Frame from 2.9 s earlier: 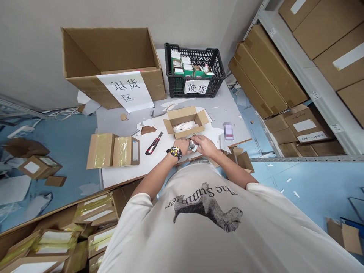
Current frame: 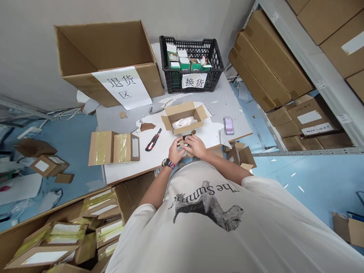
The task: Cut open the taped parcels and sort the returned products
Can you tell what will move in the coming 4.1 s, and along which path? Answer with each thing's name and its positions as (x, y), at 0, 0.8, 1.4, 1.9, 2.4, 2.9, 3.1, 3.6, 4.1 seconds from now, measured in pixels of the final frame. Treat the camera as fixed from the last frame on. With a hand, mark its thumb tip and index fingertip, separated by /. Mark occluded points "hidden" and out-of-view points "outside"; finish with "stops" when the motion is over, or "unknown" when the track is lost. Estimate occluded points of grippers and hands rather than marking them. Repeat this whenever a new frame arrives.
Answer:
small green and white product box: (184, 144) (185, 141) (190, 140) (189, 143) (189, 140) (188, 143) stops
right hand: (183, 147)/(182, 145) (186, 142)/(184, 143) (198, 139)/(190, 135) (196, 145)/(190, 135) (200, 141)/(194, 135) (188, 137)/(185, 136) (186, 137)/(185, 137) (190, 135)/(189, 136) (187, 150)/(187, 140)

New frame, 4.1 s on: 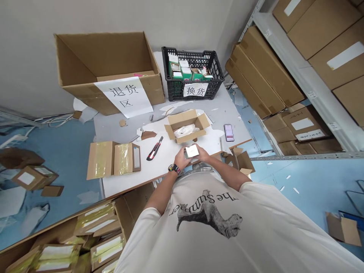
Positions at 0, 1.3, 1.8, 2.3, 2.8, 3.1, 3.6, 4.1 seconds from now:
small green and white product box: (192, 152) (204, 80) (204, 27) (195, 41) (186, 54) (189, 56) stops
left hand: (192, 157)/(188, 147) (200, 98)/(195, 81) (203, 49)/(199, 21) (190, 46)/(195, 31) (181, 57)/(183, 50) (184, 75)/(180, 70) (184, 78)/(189, 76) (185, 77)/(188, 75)
right hand: (191, 157)/(190, 147) (204, 90)/(203, 64) (199, 42)/(200, 19) (191, 51)/(190, 37) (185, 62)/(183, 52) (188, 63)/(186, 52) stops

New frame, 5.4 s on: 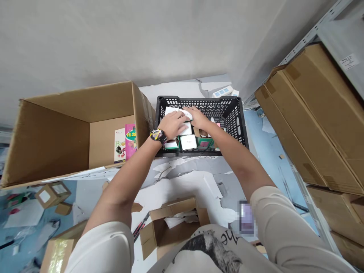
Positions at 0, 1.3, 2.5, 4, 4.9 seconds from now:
open cardboard box with white padding: (175, 225) (175, 225) (184, 214) (183, 226) (167, 227)
left hand: (187, 127)/(190, 121) (151, 203)/(155, 193) (167, 227)/(166, 221) (140, 205)/(137, 196) (148, 232)/(153, 223)
right hand: (189, 122)/(181, 108) (215, 183)/(209, 173) (204, 217)/(206, 208) (202, 238)/(205, 229) (187, 237)/(189, 230)

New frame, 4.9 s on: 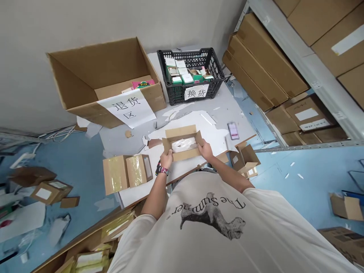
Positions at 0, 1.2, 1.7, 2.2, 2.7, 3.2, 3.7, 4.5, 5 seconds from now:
open cardboard box with white padding: (183, 143) (250, 144) (292, 177) hidden hidden hidden hidden hidden hidden
yellow-taped parcel with white label: (139, 170) (139, 170) (139, 170) (139, 170) (140, 171) (144, 167) (168, 146) (199, 144) (197, 145)
left hand: (171, 150)/(171, 149) (231, 137)/(227, 142) (275, 166)/(270, 163) (239, 155)/(236, 148) (156, 171)/(144, 166) (154, 174)/(142, 173) (171, 157)/(160, 150) (195, 155)/(193, 143) (193, 155)/(191, 144)
right hand: (198, 144)/(198, 143) (259, 157)/(258, 156) (300, 195)/(299, 196) (270, 167)/(268, 165) (198, 152)/(195, 151) (185, 151)/(183, 151) (189, 146)/(186, 146) (206, 145)/(200, 137) (203, 148)/(199, 137)

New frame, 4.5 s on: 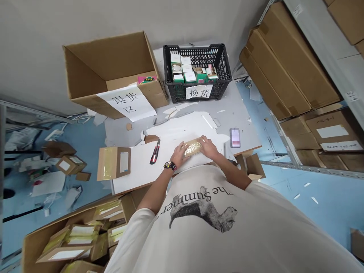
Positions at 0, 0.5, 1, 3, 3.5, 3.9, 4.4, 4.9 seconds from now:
red and black utility knife: (155, 152) (155, 152) (157, 148) (162, 155) stops
left hand: (188, 157)/(188, 145) (185, 157)/(185, 146) (164, 154)/(158, 148) (171, 145)/(173, 143) (176, 146)/(177, 147) (181, 150)/(178, 147) (188, 149)/(188, 143) (189, 148)/(186, 141)
right hand: (201, 149)/(196, 140) (197, 152)/(195, 140) (201, 151)/(196, 138) (203, 142)/(201, 140) (201, 144)/(198, 139) (201, 148)/(200, 143) (207, 145)/(208, 139) (208, 143)/(208, 142)

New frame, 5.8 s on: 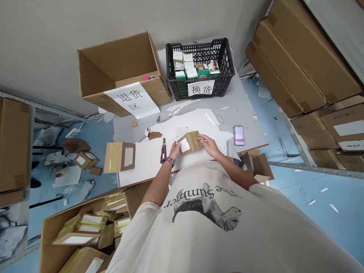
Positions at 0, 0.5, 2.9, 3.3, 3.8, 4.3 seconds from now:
red and black utility knife: (164, 151) (164, 151) (209, 137) (201, 142) (207, 141) (194, 135)
left hand: (180, 141)/(178, 142) (180, 144)/(178, 144) (188, 147)/(181, 137) (183, 155)/(174, 139) (183, 155)/(178, 139) (184, 151)/(178, 137)
right hand: (201, 140)/(198, 136) (200, 140)/(197, 137) (206, 139)/(208, 141) (200, 145)/(203, 147) (205, 143)/(210, 144) (196, 140)/(196, 137)

